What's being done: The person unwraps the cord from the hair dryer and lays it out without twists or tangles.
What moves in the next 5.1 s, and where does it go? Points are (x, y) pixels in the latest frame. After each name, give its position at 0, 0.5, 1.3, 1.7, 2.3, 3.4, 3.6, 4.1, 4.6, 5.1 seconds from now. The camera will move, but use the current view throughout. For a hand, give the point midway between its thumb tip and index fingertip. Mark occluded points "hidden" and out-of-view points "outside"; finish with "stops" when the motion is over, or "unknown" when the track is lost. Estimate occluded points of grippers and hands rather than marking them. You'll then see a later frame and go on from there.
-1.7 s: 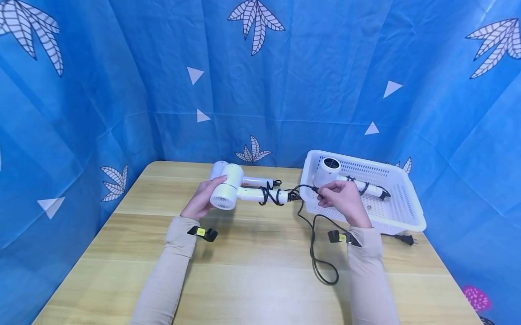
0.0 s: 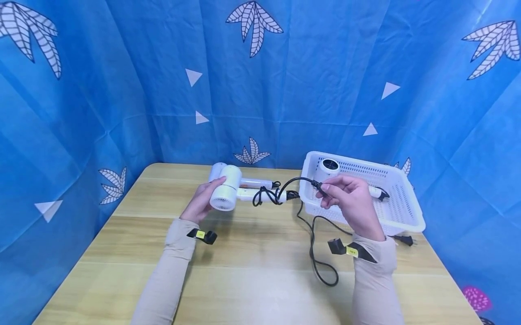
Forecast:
right hand: (319, 187) (314, 204) (309, 213) (312, 208) (319, 195) (327, 182) (328, 181) (332, 177) stops

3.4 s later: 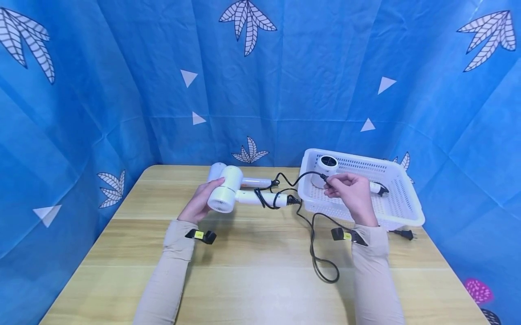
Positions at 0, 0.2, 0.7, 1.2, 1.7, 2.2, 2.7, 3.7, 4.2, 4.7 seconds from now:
right hand: (325, 180) (326, 178) (329, 174) (331, 173) (331, 174) (332, 183) (328, 201) (320, 221) (317, 226) (315, 225)

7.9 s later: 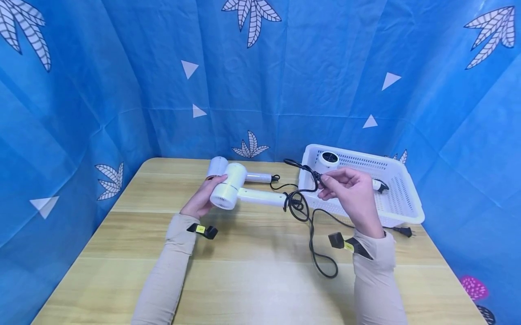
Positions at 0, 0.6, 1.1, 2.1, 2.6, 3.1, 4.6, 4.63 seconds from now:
white hair dryer with black cord: (235, 190) (231, 185) (228, 183) (227, 182) (227, 182) (229, 184) stops
right hand: (319, 178) (314, 188) (313, 204) (311, 210) (313, 206) (315, 200) (326, 175) (326, 175)

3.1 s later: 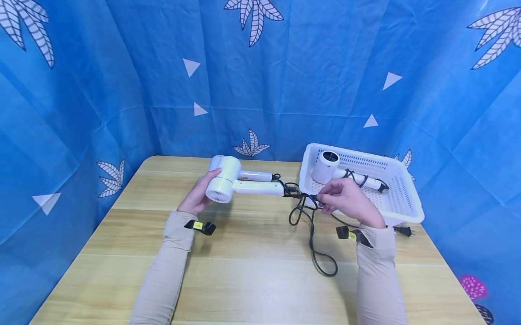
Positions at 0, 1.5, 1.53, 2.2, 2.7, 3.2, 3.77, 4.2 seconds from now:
white hair dryer with black cord: (230, 182) (230, 185) (230, 185) (222, 186) (221, 191) (216, 198) stops
left hand: (218, 173) (220, 176) (220, 176) (214, 177) (211, 181) (207, 189) stops
right hand: (316, 199) (326, 174) (327, 174) (350, 170) (382, 178) (423, 205) (476, 247) (462, 261)

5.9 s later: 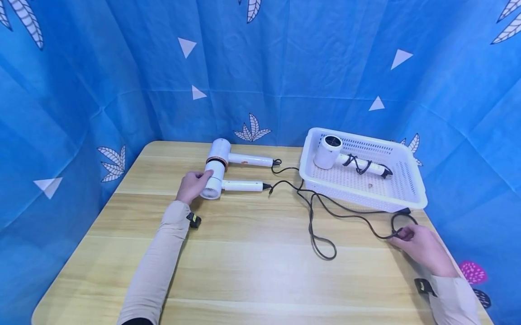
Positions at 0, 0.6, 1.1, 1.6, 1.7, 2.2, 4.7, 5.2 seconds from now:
left hand: (204, 172) (196, 163) (231, 142) (291, 141) (300, 142) (319, 150) unknown
right hand: (392, 241) (403, 231) (419, 180) (400, 162) (395, 162) (381, 167) (364, 166) (367, 161)

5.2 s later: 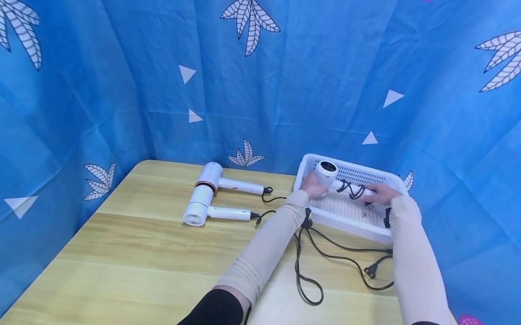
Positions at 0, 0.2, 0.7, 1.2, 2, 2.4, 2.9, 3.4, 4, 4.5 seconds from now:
white hair dryer with copper nozzle and black back: (330, 179) (332, 175) (327, 161) (301, 171) (238, 190) (225, 196) (220, 201) (219, 201) (221, 204) (222, 206)
left hand: (318, 180) (320, 176) (313, 158) (289, 167) (229, 183) (215, 187) (209, 189) (206, 188) (210, 193) (212, 194)
right hand: (361, 192) (366, 187) (363, 178) (340, 186) (296, 202) (280, 210) (270, 215) (273, 221) (282, 221) (294, 221)

